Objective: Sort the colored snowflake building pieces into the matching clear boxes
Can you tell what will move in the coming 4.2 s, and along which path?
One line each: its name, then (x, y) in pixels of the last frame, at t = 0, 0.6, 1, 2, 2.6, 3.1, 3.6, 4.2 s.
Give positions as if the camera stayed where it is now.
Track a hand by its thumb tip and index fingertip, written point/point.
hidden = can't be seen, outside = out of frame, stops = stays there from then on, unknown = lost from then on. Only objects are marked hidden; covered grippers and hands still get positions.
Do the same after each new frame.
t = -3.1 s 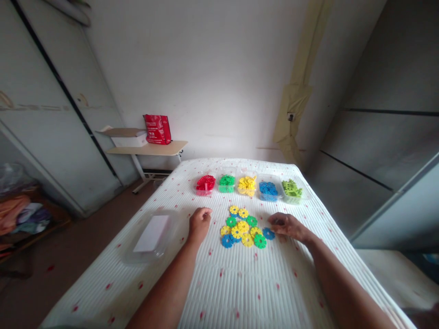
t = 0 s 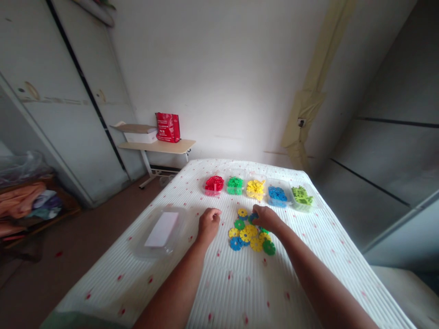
yellow snowflake piece: (242, 212) (242, 212) (242, 212) (266, 215) hidden hidden hidden hidden
green snowflake piece: (263, 229) (263, 229) (263, 229) (263, 229) (263, 229) (263, 229) (265, 225) (256, 216)
right hand: (256, 222)/(253, 217) (278, 184)/(282, 183) (247, 209)/(245, 204) (266, 218)/(266, 213) (257, 186)/(258, 176) (267, 221)/(265, 221) (260, 226)/(264, 223) (254, 219)/(253, 213)

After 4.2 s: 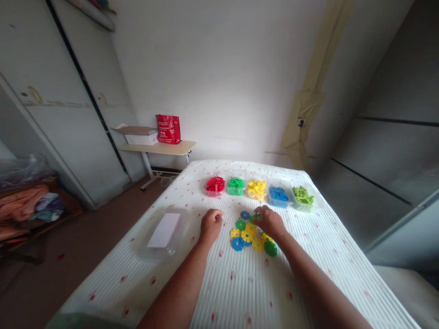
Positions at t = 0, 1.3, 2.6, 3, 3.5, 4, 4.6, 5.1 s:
yellow snowflake piece: (251, 229) (251, 229) (251, 229) (251, 229) (251, 229) (250, 226) (266, 227) (266, 236)
left hand: (218, 217)/(223, 215) (218, 218)/(223, 216) (228, 221)/(233, 219) (251, 234)/(250, 228) (229, 221)/(234, 215) (227, 222)/(233, 218) stops
right hand: (255, 219)/(255, 213) (272, 252)/(267, 244) (273, 215)/(271, 220) (275, 217)/(272, 221) (270, 220)/(264, 218) (252, 235)/(242, 228) (265, 233)/(265, 228) (268, 243)/(261, 235)

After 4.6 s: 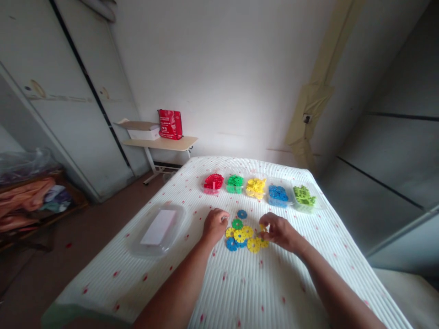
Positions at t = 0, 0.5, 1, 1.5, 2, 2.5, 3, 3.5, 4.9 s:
yellow snowflake piece: (262, 228) (262, 237) (266, 231) (251, 243) (251, 243) (255, 233) (252, 183) hidden hidden
yellow snowflake piece: (263, 241) (264, 239) (266, 232) (251, 244) (250, 244) (254, 233) (252, 184) hidden hidden
yellow snowflake piece: (254, 246) (254, 246) (254, 246) (249, 245) (250, 245) (254, 234) (251, 185) hidden hidden
left hand: (223, 220)/(229, 218) (223, 220)/(229, 218) (223, 220)/(229, 218) (224, 220)/(229, 218) (223, 220)/(230, 218) (224, 220)/(229, 218) (223, 220)/(229, 218) (223, 221)/(229, 219) (237, 229)/(237, 221)
right hand: (261, 233)/(261, 229) (263, 244)/(257, 235) (264, 238)/(263, 233) (251, 251)/(248, 244) (252, 250)/(249, 246) (256, 237)/(249, 232) (257, 181)/(257, 172) (270, 218)/(268, 223) (268, 223)/(266, 225)

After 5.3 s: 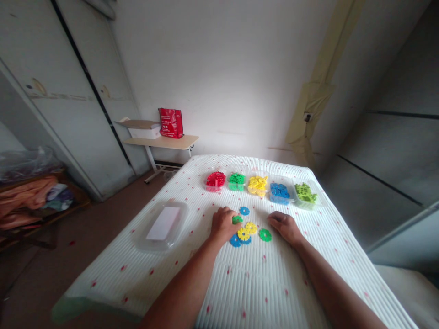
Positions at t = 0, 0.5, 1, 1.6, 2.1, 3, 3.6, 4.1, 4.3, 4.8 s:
green snowflake piece: (237, 219) (238, 203) (241, 183) hidden hidden hidden hidden hidden hidden hidden
yellow snowflake piece: (250, 228) (250, 228) (250, 228) (251, 229) (247, 228) (246, 225) (260, 182) hidden hidden hidden
yellow snowflake piece: (244, 234) (244, 234) (244, 234) (244, 234) (244, 234) (246, 227) (260, 184) hidden hidden hidden
left hand: (238, 223)/(237, 219) (238, 207)/(237, 199) (239, 191)/(242, 186) (219, 214)/(224, 214) stops
right hand: (270, 220)/(268, 222) (270, 220)/(269, 222) (270, 221)/(267, 223) (255, 235)/(243, 226) (251, 236)/(243, 225) (251, 232)/(248, 230) (263, 184)/(262, 176) (256, 210)/(251, 205) (246, 216)/(240, 205) (249, 223)/(246, 216)

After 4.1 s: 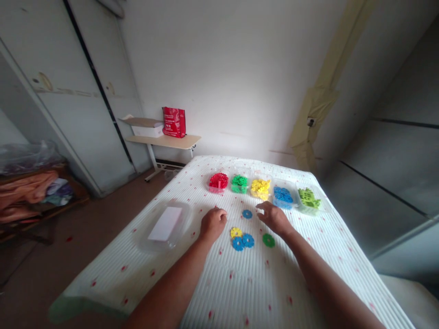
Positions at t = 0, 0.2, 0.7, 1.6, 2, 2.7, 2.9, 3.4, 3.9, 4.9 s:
blue snowflake piece: (247, 214) (247, 214) (251, 220) (240, 242) (240, 246) (280, 193) hidden hidden hidden hidden
blue snowflake piece: (248, 240) (248, 240) (248, 240) (240, 244) (240, 247) (280, 194) hidden hidden hidden hidden
blue snowflake piece: (238, 243) (238, 243) (238, 243) (237, 244) (240, 249) (280, 195) hidden hidden hidden hidden
green snowflake piece: (268, 240) (268, 240) (268, 240) (268, 240) (268, 240) (268, 240) (268, 240) (268, 240) (268, 240) (257, 207)
left hand: (222, 215)/(227, 216) (222, 216)/(226, 216) (222, 216)/(227, 216) (223, 215)/(226, 216) (222, 215)/(226, 216) (222, 215)/(226, 216) (222, 215)/(227, 216) (222, 216)/(226, 216) (222, 216)/(227, 216) (256, 209)/(257, 206)
right hand: (260, 213)/(254, 208) (249, 219)/(243, 207) (252, 226)/(249, 219) (241, 249)/(238, 240) (242, 253)/(239, 244) (280, 196)/(280, 190) (258, 225)/(254, 220) (243, 236)/(240, 230) (273, 199)/(270, 200) (288, 224)/(285, 227)

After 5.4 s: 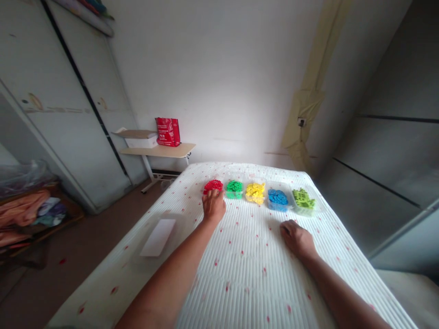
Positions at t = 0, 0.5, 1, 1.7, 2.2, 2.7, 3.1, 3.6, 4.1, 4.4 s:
clear box of red pieces: (213, 188) (213, 192) (228, 240) (230, 245) stops
clear lid with label: (158, 239) (158, 239) (158, 239) (163, 235) (163, 235) (163, 232) (186, 217) (229, 231) (232, 239) (232, 241)
left hand: (222, 201)/(225, 194) (214, 204)/(217, 203) (229, 272)/(237, 271) (170, 251)/(157, 230) (168, 246)/(156, 230) (165, 244)/(155, 225) (157, 231)/(187, 216) (211, 233)/(217, 246) (210, 243)/(207, 254) (210, 245)/(209, 252)
right hand: (284, 228)/(281, 231) (284, 229)/(281, 232) (283, 229)/(282, 232) (284, 229)/(282, 232) (283, 229)/(282, 232) (283, 229)/(282, 232) (266, 221)/(265, 210) (246, 204)/(242, 200) (244, 213)/(242, 213) (244, 214)/(243, 217)

